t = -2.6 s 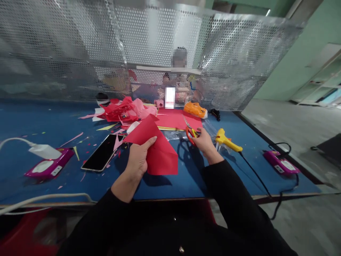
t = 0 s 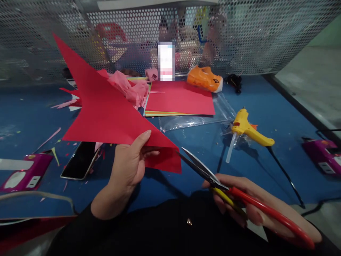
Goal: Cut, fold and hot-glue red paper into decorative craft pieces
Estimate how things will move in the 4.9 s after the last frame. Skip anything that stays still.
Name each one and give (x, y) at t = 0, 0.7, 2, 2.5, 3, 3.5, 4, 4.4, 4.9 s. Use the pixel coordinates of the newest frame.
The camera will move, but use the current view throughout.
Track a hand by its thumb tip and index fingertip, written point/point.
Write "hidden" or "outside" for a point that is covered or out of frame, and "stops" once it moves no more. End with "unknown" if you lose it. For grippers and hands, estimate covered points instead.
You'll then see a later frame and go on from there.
folded red paper triangle: (109, 114) (120, 120) (120, 119) (118, 120) (126, 122) (126, 125) (124, 124) (123, 125) (128, 138)
red and yellow handled scissors: (232, 193) (220, 186) (214, 184) (213, 184) (211, 184) (207, 183) (206, 183) (205, 182) (203, 181)
left hand: (153, 132)/(146, 129) (159, 136)/(155, 139) (160, 136)/(155, 138) (159, 137)/(154, 136) (163, 141)/(160, 144) (164, 142)/(162, 146) (164, 142)/(160, 144) (160, 138)/(152, 134) (165, 142)/(159, 142)
right hand: (245, 213)/(208, 183) (224, 204)/(194, 181) (211, 200)/(199, 188) (212, 205)/(194, 185) (211, 201)/(191, 184) (202, 195)/(192, 188) (199, 194)/(186, 184) (203, 201)/(186, 182) (200, 201)/(185, 182)

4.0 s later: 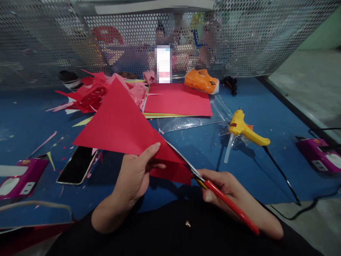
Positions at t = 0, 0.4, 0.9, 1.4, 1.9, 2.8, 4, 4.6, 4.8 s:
folded red paper triangle: (123, 127) (122, 127) (127, 141) (128, 139) (128, 131) (123, 140) (116, 143) (120, 144) (121, 145)
red and yellow handled scissors: (206, 183) (204, 182) (202, 182) (200, 180) (200, 181) (198, 193) (194, 195) stops
left hand: (163, 144)/(159, 146) (159, 140)/(152, 136) (164, 144)/(158, 144) (164, 145)/(157, 146) (157, 145)/(152, 138) (153, 146)/(143, 139) (149, 150)/(140, 144) (151, 150)/(142, 143) (155, 153)/(144, 146)
right hand: (199, 195)/(186, 185) (203, 202)/(186, 183) (200, 202)/(185, 183) (194, 191)/(182, 187) (192, 191)/(190, 194) (199, 209)/(194, 207) (186, 218)/(195, 209) (190, 214)/(190, 207) (186, 210)/(191, 208)

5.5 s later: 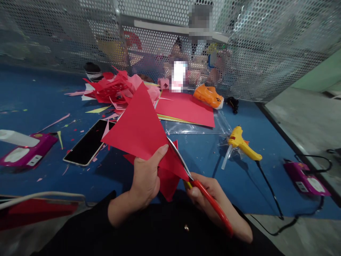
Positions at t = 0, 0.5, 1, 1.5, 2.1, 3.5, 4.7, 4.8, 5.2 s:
folded red paper triangle: (141, 131) (144, 133) (150, 138) (145, 135) (114, 140) (121, 140) (158, 147) (155, 157) (161, 178)
red and yellow handled scissors: (194, 183) (194, 183) (194, 183) (197, 167) (189, 133) (196, 142) stops
red paper offcut: hidden hidden (161, 181) (164, 168) (164, 168) (191, 108) (211, 131) stops
left hand: (169, 144)/(160, 138) (168, 144)/(161, 139) (160, 138)/(156, 137) (158, 137)/(155, 134) (118, 133)/(117, 131) (126, 148)/(129, 144) (151, 174)/(158, 168) (155, 180)/(160, 175) (129, 197)/(141, 185)
right hand: (186, 188)/(191, 197) (187, 188)/(192, 198) (187, 193)/(178, 179) (190, 173)/(191, 159) (187, 143)/(189, 143) (206, 103)/(211, 102) (182, 182)/(211, 167) (176, 183)/(172, 174) (186, 190)/(174, 187)

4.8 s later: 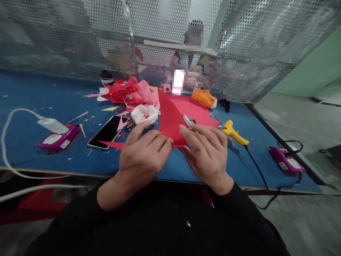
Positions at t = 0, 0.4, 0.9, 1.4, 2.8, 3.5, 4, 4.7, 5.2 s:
folded red paper triangle: (168, 124) (168, 154) (169, 156) (167, 154) (171, 153) (168, 145) (169, 133) (176, 147) (175, 158)
left hand: (168, 140)/(170, 141) (144, 168)/(154, 157) (151, 164)/(157, 162) (156, 154)/(147, 164) (162, 148)/(161, 140) (162, 150)/(161, 151) (163, 134)/(160, 136) (160, 158)/(169, 156) (151, 159)/(162, 158)
right hand: (182, 143)/(180, 129) (188, 164)/(179, 162) (191, 165)/(181, 163) (189, 165)/(185, 163) (189, 167)/(189, 161) (190, 157)/(190, 154) (180, 149)/(179, 144) (182, 160)/(176, 155) (222, 169)/(230, 152)

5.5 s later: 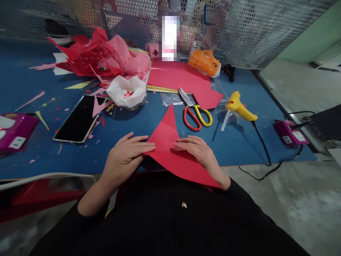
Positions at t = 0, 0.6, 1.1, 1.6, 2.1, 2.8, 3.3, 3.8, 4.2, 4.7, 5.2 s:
folded red paper triangle: (170, 148) (167, 136) (166, 136) (165, 137) (165, 136) (165, 137) (167, 135) (167, 136) (164, 136) (166, 135) (167, 133)
left hand: (146, 151)/(156, 150) (144, 154)/(142, 159) (141, 152)/(138, 162) (141, 152)/(136, 162) (141, 152)/(136, 162) (141, 151)/(143, 140) (141, 153)/(150, 143) (149, 163)/(153, 152) (151, 163)/(155, 153) (152, 163)/(157, 154) (154, 167)/(155, 156)
right hand: (185, 153)/(173, 146) (180, 139)/(184, 125) (179, 140)/(184, 124) (178, 139)/(185, 123) (178, 140)/(183, 124) (177, 140)/(182, 125) (178, 140)/(182, 126) (178, 140)/(182, 126) (179, 138)/(181, 124) (183, 138)/(183, 122) (159, 173)/(154, 153)

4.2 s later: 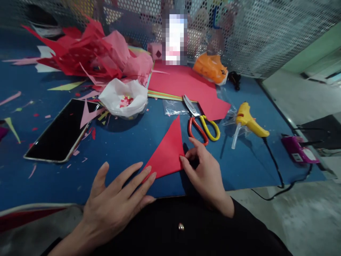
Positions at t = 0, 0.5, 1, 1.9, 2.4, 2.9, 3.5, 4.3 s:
folded red paper triangle: (168, 153) (170, 152) (172, 151) (170, 155) (167, 156) (165, 161) (182, 189) (181, 169)
left hand: (152, 188)/(157, 176) (153, 189)/(160, 177) (155, 193)/(157, 179) (148, 195)/(154, 182) (118, 189)/(127, 182) (152, 176)/(154, 159) (183, 161)/(178, 151) (149, 187)/(146, 189)
right hand: (184, 156)/(187, 139) (190, 156)/(190, 137) (161, 202)/(156, 176) (174, 192)/(168, 173) (176, 178)/(167, 167) (187, 169)/(177, 170) (196, 172)/(197, 186) (175, 186)/(174, 179)

